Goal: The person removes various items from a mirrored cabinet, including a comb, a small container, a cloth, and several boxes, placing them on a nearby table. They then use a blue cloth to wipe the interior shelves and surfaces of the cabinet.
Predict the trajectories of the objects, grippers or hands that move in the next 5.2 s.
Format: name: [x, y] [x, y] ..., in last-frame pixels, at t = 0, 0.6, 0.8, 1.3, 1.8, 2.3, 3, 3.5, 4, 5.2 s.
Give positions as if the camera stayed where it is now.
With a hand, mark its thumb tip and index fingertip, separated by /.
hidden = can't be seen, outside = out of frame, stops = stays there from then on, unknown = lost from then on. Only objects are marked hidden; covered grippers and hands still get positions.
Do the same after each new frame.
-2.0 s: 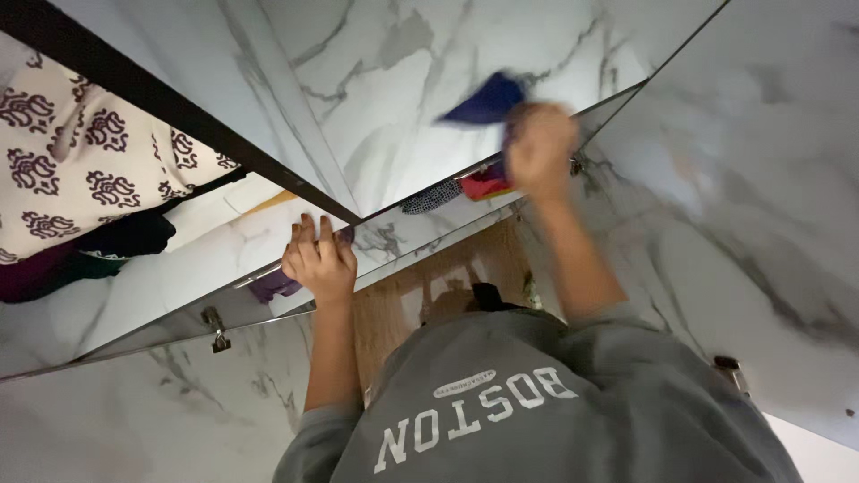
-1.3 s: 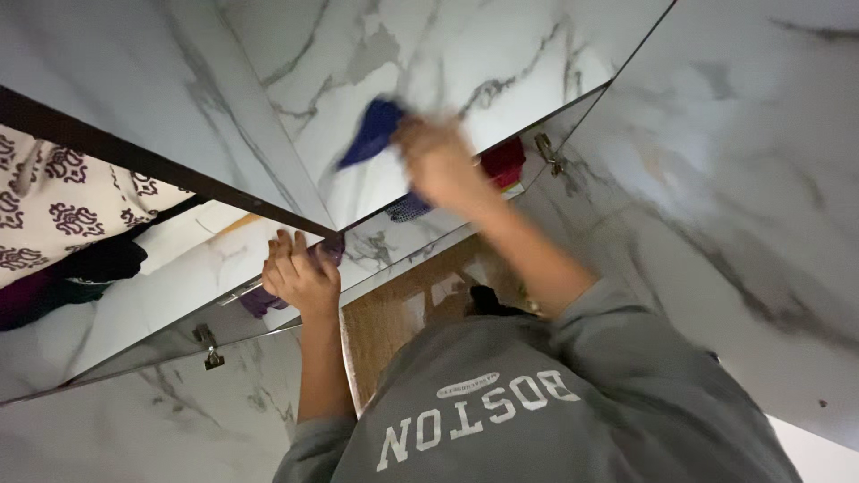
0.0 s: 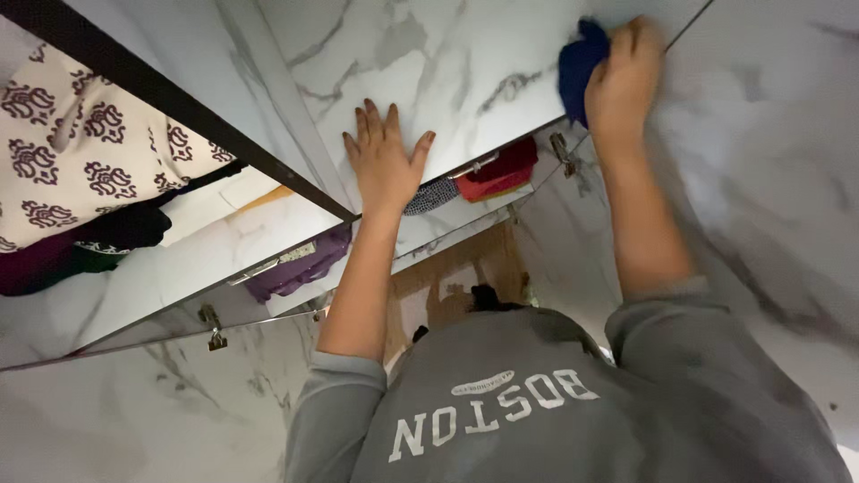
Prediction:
dark blue cloth: [585, 70] [541, 32] [440, 95] outside [449, 53] outside outside outside outside [364, 17]
left hand: [430, 137]/[389, 109] [423, 149]/[382, 118] [420, 143]/[377, 111] [419, 143]/[376, 116] [407, 128]/[367, 95] [414, 138]/[392, 120] [400, 145]/[383, 134] [423, 160]/[408, 156] [417, 158]/[404, 155] [424, 162]/[411, 168]
right hand: [612, 71]/[612, 45] [498, 24]/outside [428, 84]/[416, 64] outside [445, 52]/[434, 27] outside outside outside outside [352, 17]/[342, 12]

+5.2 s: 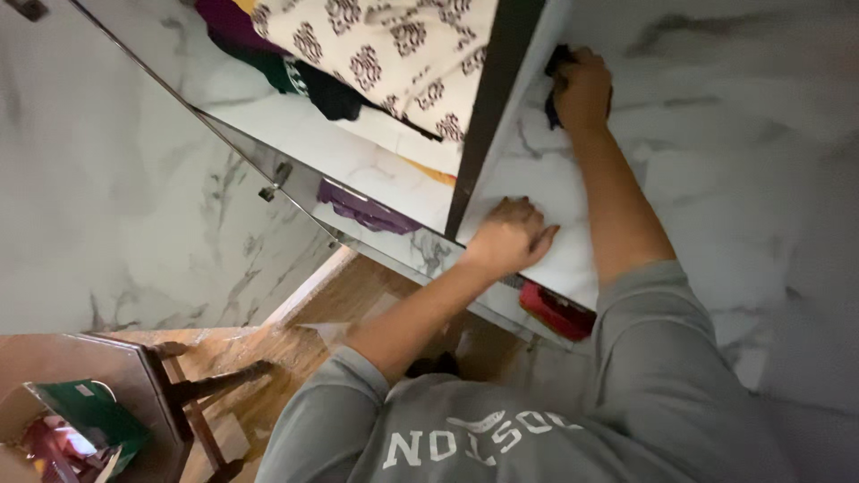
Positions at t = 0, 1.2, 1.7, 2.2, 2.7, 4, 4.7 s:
dark blue cloth: [569, 83] [552, 152] [601, 147] [516, 223] [527, 214] [514, 202] [500, 235]
left hand: [551, 230]/[533, 225] [502, 201]/[493, 148] [501, 203]/[489, 143] [502, 196]/[490, 137] [493, 202]/[494, 144] [478, 206]/[470, 183] [476, 228]/[463, 207]
right hand: [561, 76]/[557, 66] [540, 143]/[538, 139] [597, 144]/[601, 125] [503, 227]/[497, 223] [509, 210]/[512, 195] [489, 225]/[501, 211] [506, 241]/[510, 233]

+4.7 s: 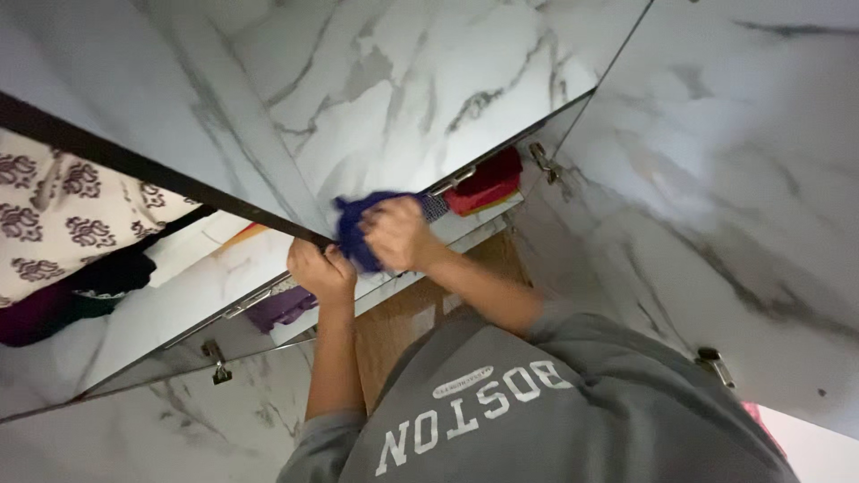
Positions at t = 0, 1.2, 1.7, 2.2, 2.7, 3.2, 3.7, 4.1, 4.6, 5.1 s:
dark blue cloth: [368, 225] [557, 129] [564, 128] [522, 152] [497, 155] [541, 130] [409, 192] [384, 201] [387, 201] [390, 207]
left hand: [332, 241]/[319, 231] [319, 240]/[310, 241] [316, 243]/[307, 246] [325, 234]/[311, 236] [310, 237]/[298, 240] [313, 224]/[292, 220] [324, 198]/[310, 179] [321, 197]/[303, 177] stops
right hand: [376, 226]/[375, 216] [569, 122]/[567, 110] [581, 113]/[561, 93] [534, 136]/[520, 124] [505, 148]/[501, 133] [546, 127]/[537, 115] [410, 171]/[401, 164] [390, 190]/[380, 177] [389, 198]/[391, 195] [385, 190]/[385, 188]

